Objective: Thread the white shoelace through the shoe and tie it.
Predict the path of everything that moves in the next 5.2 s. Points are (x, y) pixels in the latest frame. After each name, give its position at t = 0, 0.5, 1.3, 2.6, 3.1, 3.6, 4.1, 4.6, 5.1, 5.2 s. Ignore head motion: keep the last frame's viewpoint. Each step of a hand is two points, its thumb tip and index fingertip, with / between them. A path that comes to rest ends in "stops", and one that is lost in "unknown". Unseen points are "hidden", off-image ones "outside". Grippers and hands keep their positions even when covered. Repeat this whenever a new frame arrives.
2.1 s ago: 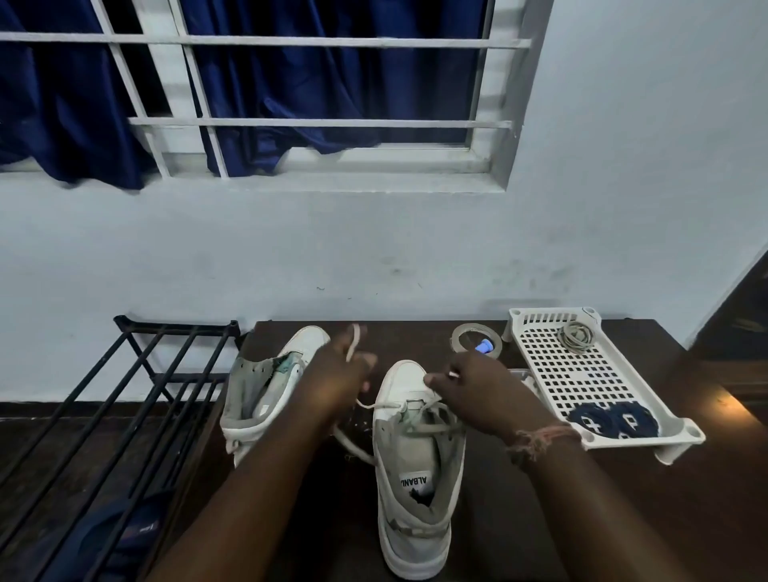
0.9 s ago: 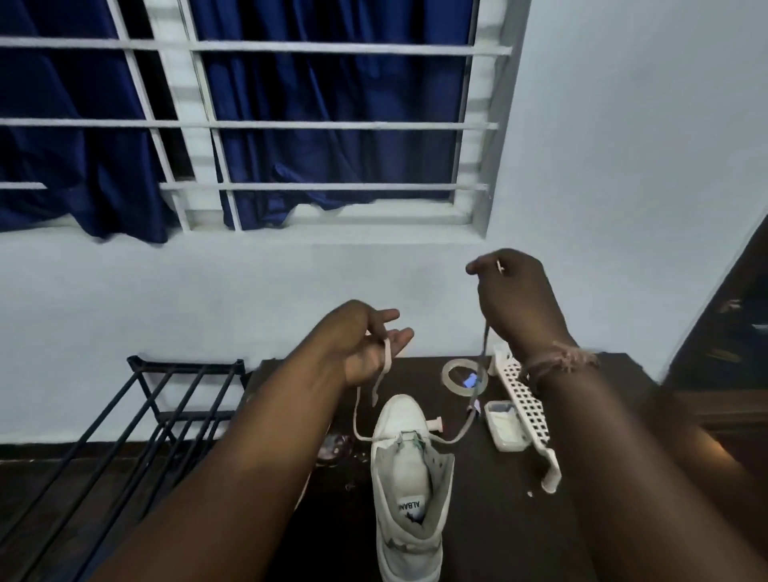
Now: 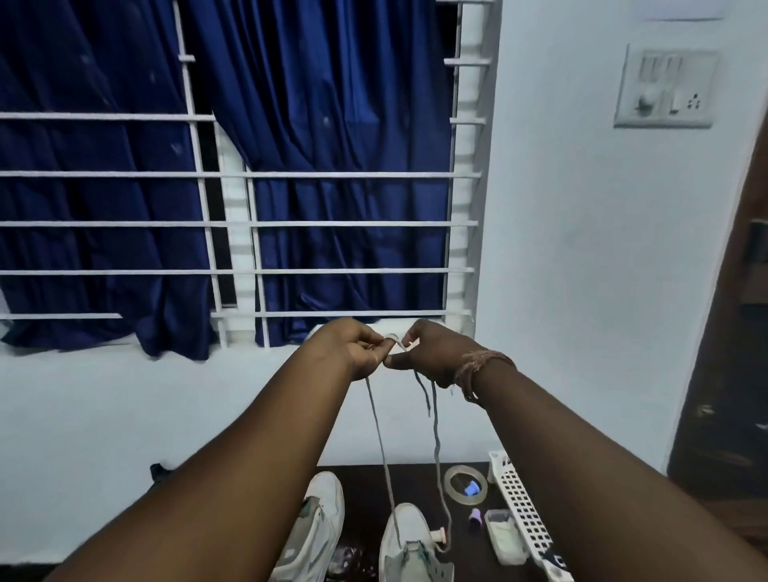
white shoelace: (386, 462) (393, 431) (395, 383) (420, 532) (418, 533) (429, 537) (395, 382) (405, 362) (407, 363) (408, 368)
left hand: (382, 344)/(387, 343) (392, 325)/(410, 308) (407, 254)/(394, 252) (398, 491)/(391, 507) (405, 553)/(395, 552) (381, 477)/(380, 472) (387, 239)/(393, 244) (408, 246)/(413, 241) stops
right hand: (386, 359)/(411, 359) (389, 300)/(402, 325) (451, 273)/(442, 266) (441, 486)/(445, 479) (457, 533)/(458, 535) (442, 460)/(438, 461) (430, 248)/(429, 245) (437, 233)/(433, 235) (435, 224)/(433, 225) (436, 230)/(434, 230)

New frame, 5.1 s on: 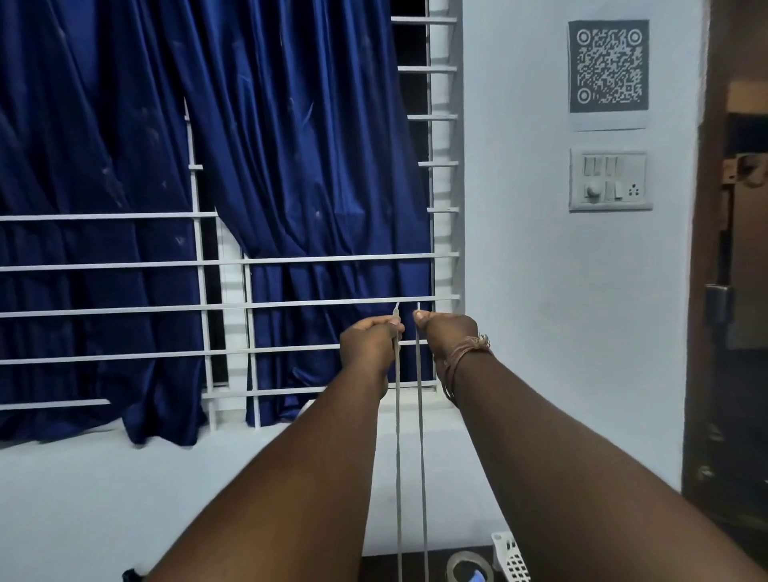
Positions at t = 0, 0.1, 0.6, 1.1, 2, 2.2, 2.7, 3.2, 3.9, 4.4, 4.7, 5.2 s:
white shoelace: (398, 450) (399, 455) outside outside outside outside outside outside outside outside outside outside
left hand: (396, 328)/(400, 323) (394, 329)/(399, 325) (380, 548)/(376, 561) outside outside outside outside outside (352, 577)/outside (359, 581)/outside outside outside
right hand: (417, 312)/(416, 313) (419, 318)/(417, 319) (433, 541)/(428, 548) outside outside outside outside outside outside outside stops

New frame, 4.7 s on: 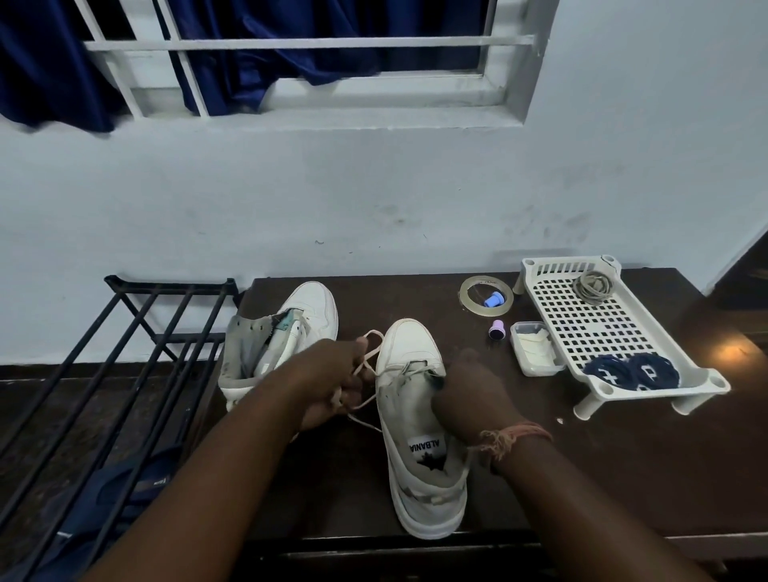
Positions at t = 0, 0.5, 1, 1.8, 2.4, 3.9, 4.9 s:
white shoelace: (370, 362) (401, 367) (363, 389) (392, 373) (424, 351) (443, 368) (443, 369)
left hand: (364, 343)/(367, 363) (394, 375)/(386, 380) (399, 287)/(420, 303) (411, 344)/(426, 316) (427, 355)/(440, 318) (413, 375)/(395, 354) (408, 377)/(381, 383)
right hand: (449, 390)/(465, 366) (449, 388)/(460, 365) (379, 338)/(370, 356) (416, 321)/(418, 347) (439, 345)/(435, 336) (508, 315)/(495, 311) (498, 326)/(496, 344)

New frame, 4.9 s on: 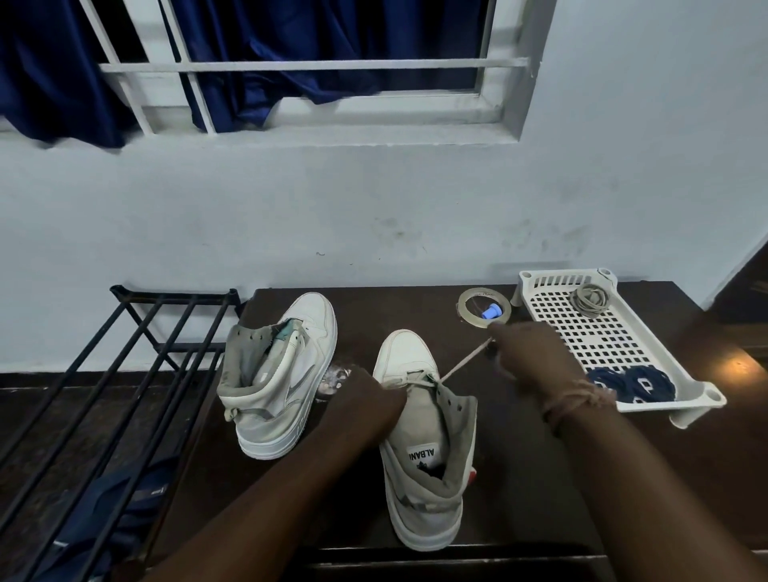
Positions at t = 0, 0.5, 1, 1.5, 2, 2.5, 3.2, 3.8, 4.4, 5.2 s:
white shoelace: (439, 379) (421, 382) (420, 381) (419, 381) (417, 377) (420, 374) (410, 379) (402, 384) (365, 471) (368, 387)
left hand: (404, 387)/(378, 393) (404, 387)/(375, 397) (402, 391)/(382, 407) (408, 387)/(408, 407) (380, 372)/(368, 384) (386, 357)/(376, 382) (393, 397)/(402, 398) (396, 397)/(403, 395) (407, 392)/(410, 395) (384, 350)/(384, 365)
right hand: (493, 337)/(492, 355) (452, 391)/(455, 401) (447, 384)/(445, 389) (459, 382)/(454, 378) (489, 368)/(479, 362) (461, 354)/(474, 367) (427, 379)/(413, 381) (418, 380)/(409, 389) (424, 381)/(412, 379) (445, 384)/(457, 370)

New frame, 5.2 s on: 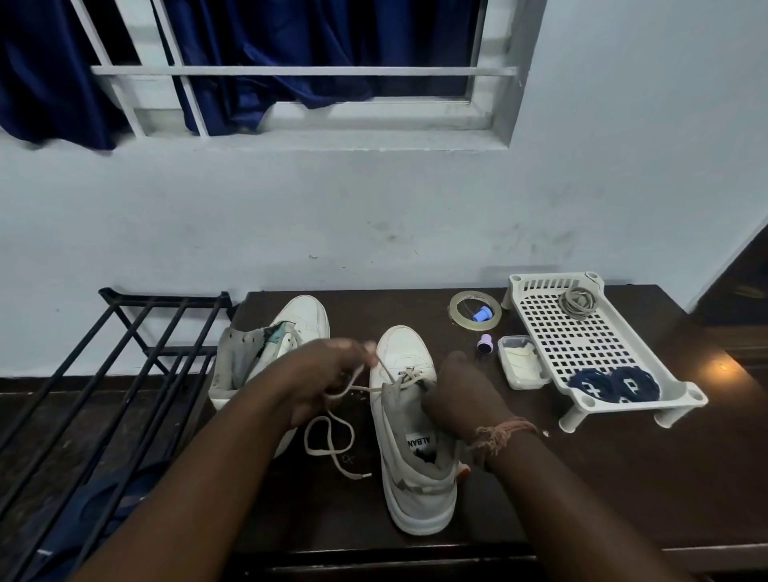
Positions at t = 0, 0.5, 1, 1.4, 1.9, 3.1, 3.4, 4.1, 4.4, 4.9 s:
white shoelace: (360, 389) (406, 375) (370, 392) (407, 376) (379, 355) (401, 361) (408, 367) (416, 367) (424, 374) (425, 378)
left hand: (376, 352)/(376, 367) (389, 372)/(372, 397) (363, 356)/(359, 372) (375, 378)/(356, 387) (382, 299)/(400, 304) (386, 339)/(402, 341) (410, 357)/(424, 344) (410, 356)/(416, 352) (409, 369)/(408, 377) (417, 375)/(415, 383)
right hand: (437, 386)/(448, 372) (440, 387)/(450, 370) (442, 390)/(452, 374) (426, 381)/(442, 376) (379, 336)/(370, 371) (419, 342)/(425, 338) (416, 348)/(422, 345) (420, 351)/(438, 354) (438, 386)/(442, 388) (436, 391)/(435, 388)

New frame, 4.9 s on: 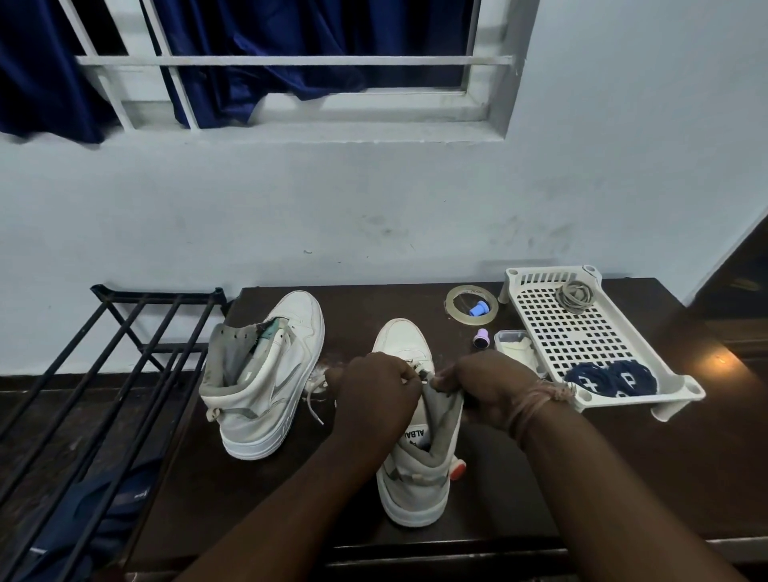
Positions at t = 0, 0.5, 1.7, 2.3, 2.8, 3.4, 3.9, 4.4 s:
white shoelace: (420, 373) (420, 371) (411, 371) (410, 372) (409, 372) (408, 366) (407, 367) (398, 369)
left hand: (412, 371)/(409, 379) (422, 376)/(421, 385) (402, 386)/(370, 374) (398, 378)/(386, 384) (392, 337)/(397, 372) (362, 362)/(356, 380) (386, 332)/(362, 384) (388, 391)/(394, 397)
right hand: (431, 387)/(431, 384) (426, 386)/(425, 390) (433, 358)/(464, 389) (459, 385)/(451, 397) (453, 388)/(445, 392) (452, 370)/(459, 381) (436, 352)/(466, 377) (416, 365)/(395, 361)

